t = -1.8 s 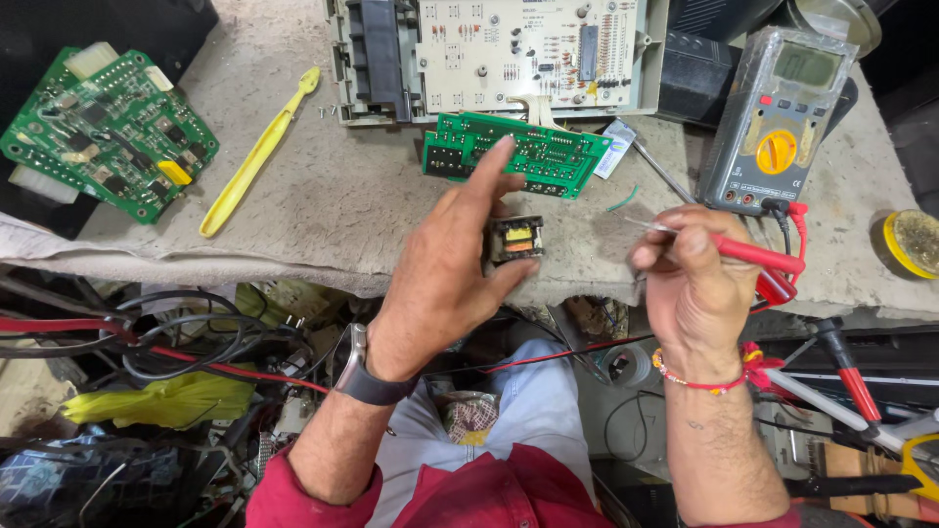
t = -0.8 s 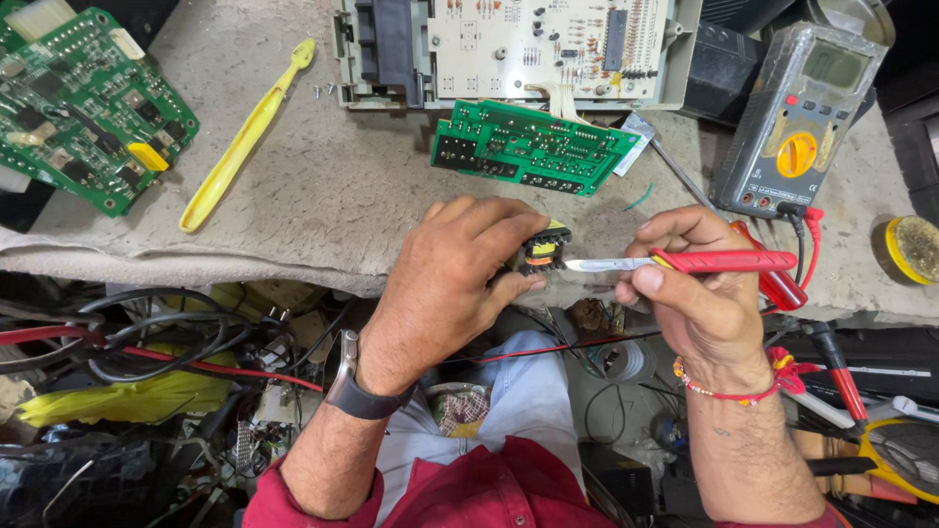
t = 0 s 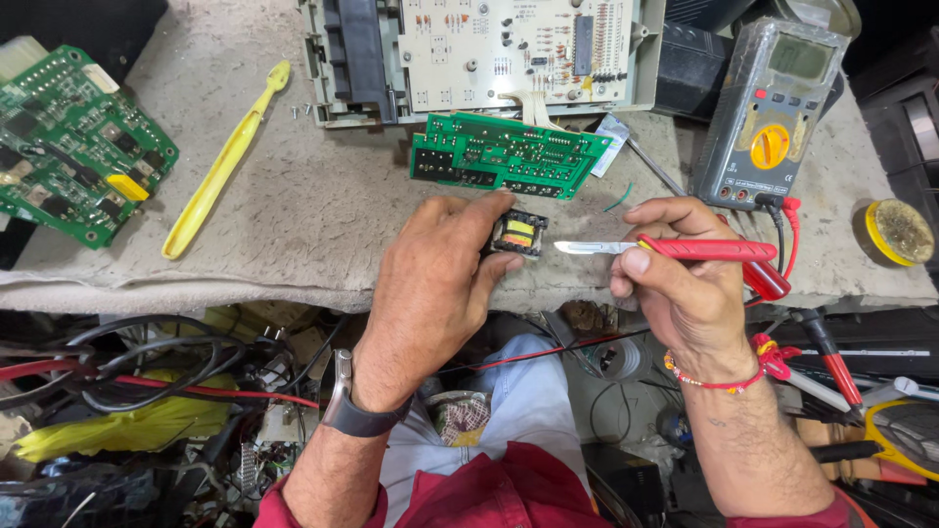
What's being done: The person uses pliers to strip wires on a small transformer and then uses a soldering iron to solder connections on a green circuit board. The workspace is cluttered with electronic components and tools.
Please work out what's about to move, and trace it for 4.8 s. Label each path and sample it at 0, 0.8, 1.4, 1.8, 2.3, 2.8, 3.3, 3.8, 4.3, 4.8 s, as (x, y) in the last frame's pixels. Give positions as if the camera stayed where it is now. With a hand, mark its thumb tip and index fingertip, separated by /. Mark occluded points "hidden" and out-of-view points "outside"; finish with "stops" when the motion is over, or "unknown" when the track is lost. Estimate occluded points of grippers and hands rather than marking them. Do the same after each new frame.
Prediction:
small yellow and black transformer: (519, 233) (525, 235) (525, 230) (527, 229) (530, 232) (530, 232) (531, 237) (540, 252) (544, 252) (547, 246)
red-handled scalpel: (672, 249) (651, 300) (604, 317) (602, 319) (612, 313) (644, 320) (649, 311) (662, 296) (649, 315) (666, 299)
left hand: (516, 265)/(508, 194) (535, 274)/(525, 189) (527, 271)/(496, 169) (532, 271)/(487, 169) (535, 271)/(493, 169) (533, 273)/(489, 166) (539, 278)/(503, 166) (520, 284)/(534, 219) (517, 281)/(540, 222) (527, 276)/(541, 213)
right hand: (632, 254)/(634, 223) (637, 311)/(635, 282) (579, 312)/(602, 292) (571, 312)/(596, 297) (590, 311)/(606, 290) (624, 327)/(641, 300) (634, 297)/(645, 285) (632, 296)/(656, 283) (601, 306)/(634, 290) (617, 289)/(645, 275)

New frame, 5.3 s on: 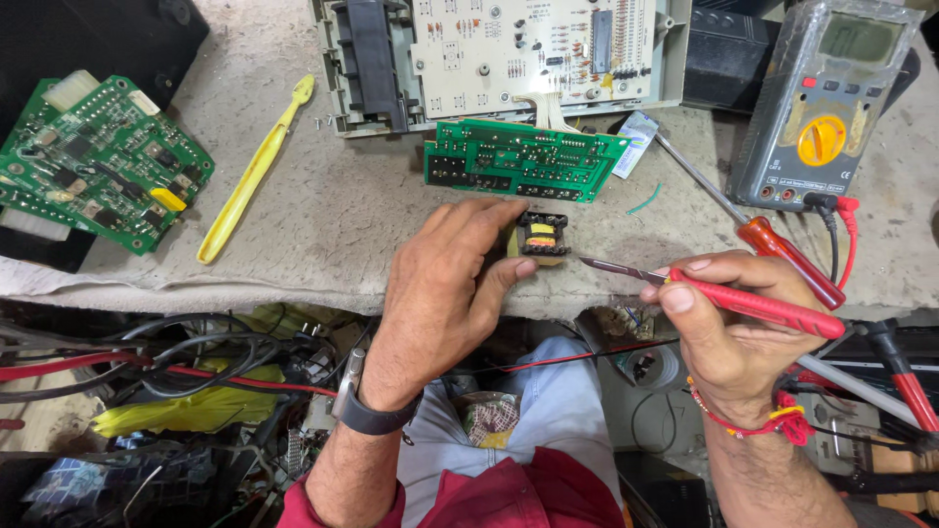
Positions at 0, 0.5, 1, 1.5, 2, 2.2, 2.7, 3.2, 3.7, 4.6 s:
small yellow and black transformer: (541, 236) (534, 225) (552, 252) (533, 255) (538, 243) (534, 258) (531, 280) stops
red-handled scalpel: (713, 293) (708, 290) (754, 285) (716, 298) (716, 272) (705, 284) (707, 295) (674, 344) (639, 357) (583, 398)
left hand: (530, 267)/(521, 203) (523, 247)/(511, 185) (561, 296)/(553, 202) (550, 309)/(508, 229) (538, 261)/(520, 215) (533, 293)/(512, 240) (514, 314)/(530, 255) (511, 313)/(532, 253) (515, 313)/(532, 253) (522, 317)/(530, 252)
right hand: (679, 287)/(703, 279) (678, 281)/(698, 274) (750, 281)/(764, 273) (686, 298)/(707, 276) (696, 288)/(705, 256) (681, 298)/(692, 265) (679, 309)/(685, 283) (609, 336)/(632, 309) (569, 339)/(586, 313) (576, 404)/(556, 376)

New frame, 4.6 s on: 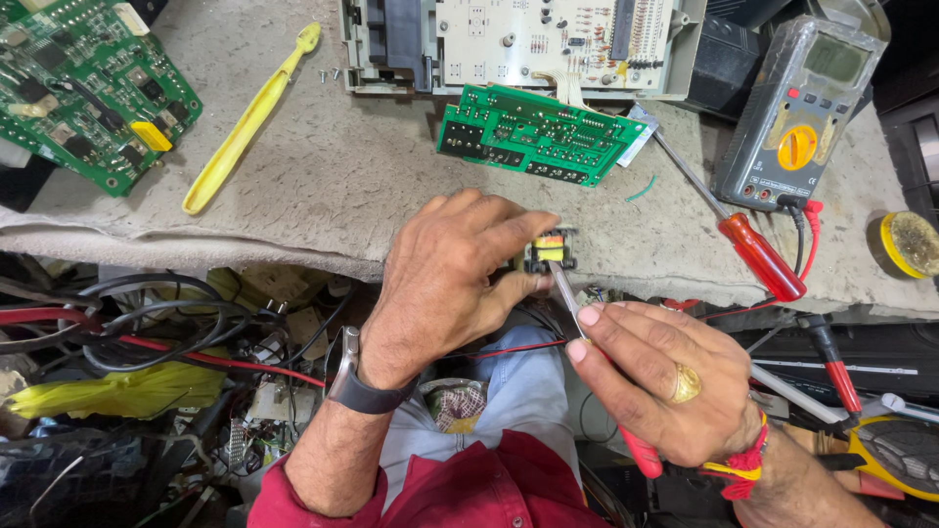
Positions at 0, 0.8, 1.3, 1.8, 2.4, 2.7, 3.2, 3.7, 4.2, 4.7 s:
red-handled scalpel: (603, 364) (654, 357) (647, 371) (696, 263) (683, 258) (683, 261) (677, 287) (686, 288) (673, 274) (659, 285)
right hand: (592, 371)/(583, 342) (592, 335)/(624, 317) (587, 340)/(607, 322) (669, 261)/(677, 250) (646, 258)/(658, 256) (640, 259)/(658, 260) (630, 281)/(658, 274) (657, 282)/(669, 280) (635, 268)/(646, 273) (629, 288)/(647, 273)

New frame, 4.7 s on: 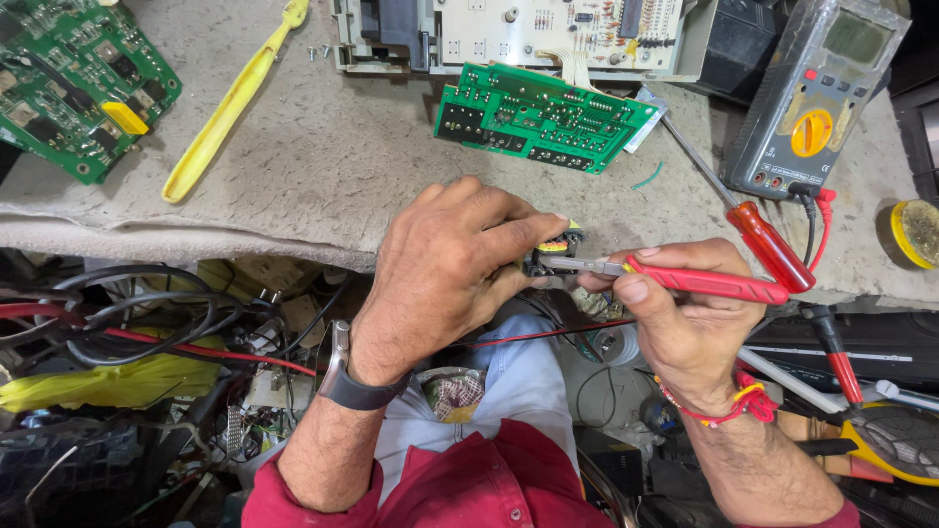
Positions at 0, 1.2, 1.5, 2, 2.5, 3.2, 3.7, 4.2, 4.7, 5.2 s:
small yellow and black transformer: (553, 249) (553, 254) (554, 254) (554, 255) (553, 257) (551, 232) stops
red-handled scalpel: (668, 277) (674, 272) (676, 263) (680, 275) (696, 285) (685, 326) (703, 288) (691, 310) (674, 326) (629, 365)
left hand: (532, 282)/(560, 223) (532, 280)/(563, 227) (529, 282)/(565, 228) (533, 282)/(563, 229) (528, 283)/(562, 231) (551, 278)/(543, 204) (555, 280)/(546, 198) (554, 269)/(530, 200) (550, 272)/(532, 203) (559, 272)/(533, 203)
right hand: (636, 280)/(655, 265) (630, 277)/(654, 256) (657, 268)/(663, 251) (630, 272)/(655, 257) (664, 285)/(681, 269) (629, 297)/(673, 285) (665, 280)/(689, 267) (627, 291)/(653, 271) (608, 311)/(626, 289) (588, 316)/(601, 313)

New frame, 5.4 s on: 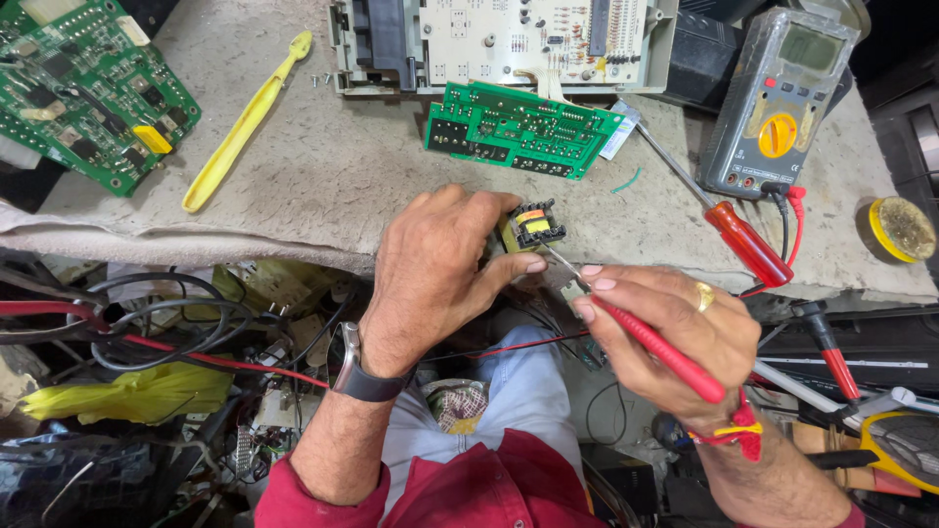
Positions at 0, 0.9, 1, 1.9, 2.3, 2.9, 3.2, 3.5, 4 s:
red-handled scalpel: (634, 326) (629, 318) (613, 336) (647, 293) (684, 273) (662, 319) (636, 325) stops
right hand: (578, 298)/(605, 283) (567, 298)/(579, 279) (562, 302)/(576, 286) (582, 271)/(595, 252) (604, 262)/(624, 236) (590, 293)/(616, 282) (576, 300)/(590, 284) (575, 295)/(593, 281) (570, 292)/(584, 275)

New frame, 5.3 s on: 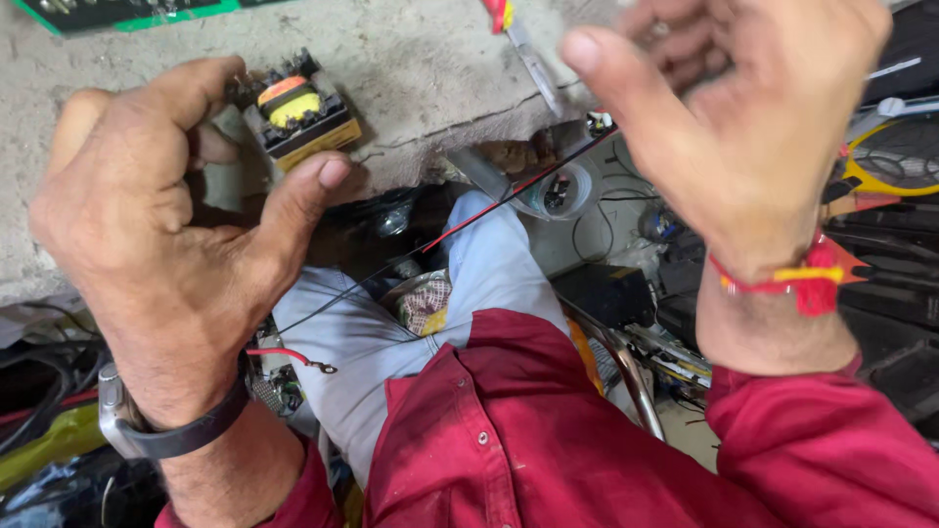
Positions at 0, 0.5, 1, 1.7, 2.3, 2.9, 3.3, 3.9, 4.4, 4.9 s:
small yellow and black transformer: (299, 114) hidden hidden (324, 80) (324, 80) (342, 112) (346, 122) (352, 128) (342, 121) (345, 105)
grey corded soldering iron: hidden hidden hidden hidden (686, 214) (513, 179) (496, 173) (488, 184) (474, 160) (486, 130)
right hand: (582, 82)/(612, 83) (392, 313)/(402, 302) (364, 311)/(366, 301) (457, 339)/(426, 284) (619, 205)/(599, 144) (396, 181)/(397, 153) (381, 186)/(377, 157) (375, 217)/(340, 172) (360, 195)/(325, 158) (385, 153)/(386, 116)

